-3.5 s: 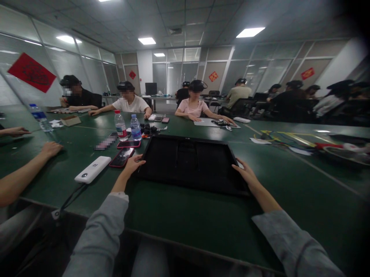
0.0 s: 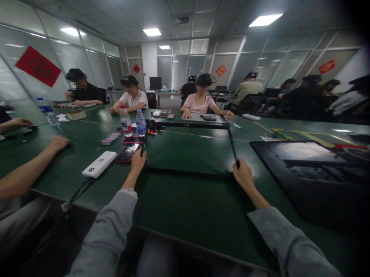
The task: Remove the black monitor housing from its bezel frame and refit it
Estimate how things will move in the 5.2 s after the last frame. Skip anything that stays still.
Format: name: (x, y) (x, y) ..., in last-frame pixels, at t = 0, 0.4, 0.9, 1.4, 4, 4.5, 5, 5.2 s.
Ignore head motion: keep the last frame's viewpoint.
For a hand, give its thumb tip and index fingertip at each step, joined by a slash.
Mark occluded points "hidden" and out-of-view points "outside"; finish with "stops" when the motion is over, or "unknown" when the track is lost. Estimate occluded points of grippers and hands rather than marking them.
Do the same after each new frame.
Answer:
black monitor housing: (317, 174) (317, 174) (317, 174) (317, 174) (215, 158) (201, 151) stops
black rectangular bezel frame: (188, 148) (186, 155) (187, 158) (187, 158) (200, 130) (203, 145) (201, 147) (201, 149)
left hand: (145, 152)/(146, 151) (147, 156)/(146, 155) (147, 157)/(146, 156) (149, 155)/(148, 152) (157, 153)/(153, 154) (165, 161)/(158, 157) (171, 168)/(168, 164) (171, 169)/(168, 164)
right hand: (234, 164)/(233, 160) (232, 165)/(232, 163) (231, 166)/(231, 164) (233, 167)/(231, 161) (245, 178)/(254, 165) (255, 156)/(248, 155) (248, 158)/(251, 153) (246, 158)/(248, 153)

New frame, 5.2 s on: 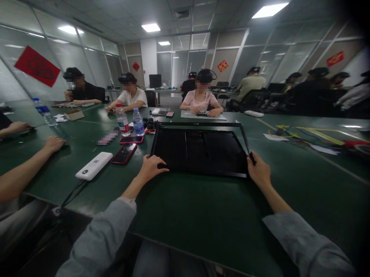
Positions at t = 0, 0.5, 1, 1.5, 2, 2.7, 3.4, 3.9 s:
black monitor housing: (199, 150) (199, 150) (185, 153) (185, 153) (185, 153) (185, 153) (185, 153) (196, 164)
black rectangular bezel frame: (200, 148) (199, 151) (185, 153) (185, 153) (185, 152) (185, 152) (185, 153) (195, 163)
left hand: (168, 170)/(165, 165) (157, 155)/(153, 146) (143, 153)/(139, 151) (143, 152)/(140, 151) (142, 152)/(139, 153) (151, 157)/(152, 151) (144, 149)/(143, 147) (150, 156)/(148, 153)
right hand: (249, 157)/(251, 152) (247, 159)/(249, 154) (233, 159)/(234, 153) (231, 160)/(232, 153) (233, 160)/(232, 153) (223, 161)/(230, 146) (230, 160)/(232, 152) (251, 177)/(252, 171)

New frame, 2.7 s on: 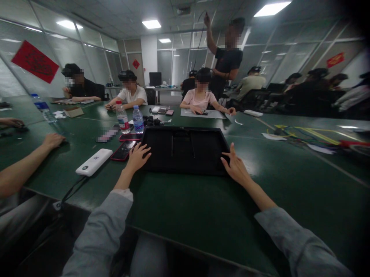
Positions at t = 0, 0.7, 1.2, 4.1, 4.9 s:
black monitor housing: (184, 150) (184, 150) (195, 161) (321, 174) (321, 174)
black rectangular bezel frame: (184, 150) (184, 150) (195, 160) (219, 133) (182, 151)
left hand: (150, 154)/(152, 149) (144, 147)/(142, 144) (150, 153)/(148, 150) (146, 148)/(139, 143) (142, 153)/(140, 151)
right hand: (222, 159)/(229, 144) (229, 158)/(231, 150) (249, 175)/(250, 169) (258, 157)/(283, 142) (226, 162)/(227, 153)

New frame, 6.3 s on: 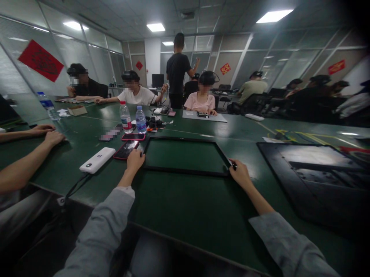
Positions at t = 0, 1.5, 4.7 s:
black monitor housing: (319, 177) (319, 177) (241, 161)
black rectangular bezel frame: (184, 155) (185, 154) (193, 133)
left hand: (144, 154)/(143, 154) (145, 154)/(143, 154) (155, 156)/(151, 153)
right hand: (231, 167)/(228, 159) (233, 168)/(225, 160) (264, 186)/(289, 180)

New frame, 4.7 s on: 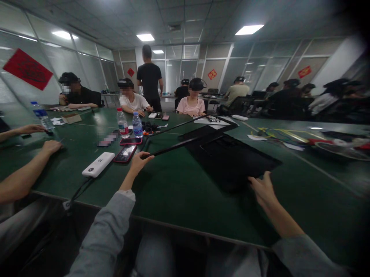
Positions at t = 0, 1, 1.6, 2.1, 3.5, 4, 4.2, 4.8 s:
black monitor housing: (227, 155) (185, 152) (185, 152) (183, 147) stops
black rectangular bezel frame: (186, 134) (188, 149) (185, 152) (183, 147) stops
left hand: (153, 157)/(149, 155) (158, 167)/(154, 163) (158, 169)/(155, 164) (154, 157)/(150, 150) (147, 149)/(143, 147) stops
right hand: (247, 176)/(266, 169) (229, 161)/(232, 153) (227, 162)/(227, 155) (221, 155)/(221, 150) stops

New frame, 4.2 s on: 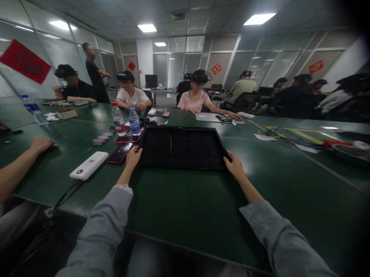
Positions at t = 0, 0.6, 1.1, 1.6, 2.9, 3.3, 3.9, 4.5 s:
left hand: (141, 149)/(139, 146) (141, 149)/(139, 147) (142, 150)/(139, 146) (143, 149)/(140, 143) (152, 153)/(152, 146) (152, 153)/(150, 144) (152, 153)/(153, 148) (142, 150)/(140, 147)
right hand: (224, 157)/(225, 151) (225, 157)/(225, 151) (224, 157)/(225, 151) (224, 157)/(225, 151) (216, 156)/(225, 145) (217, 156)/(223, 145) (217, 157)/(222, 146) (226, 158)/(227, 150)

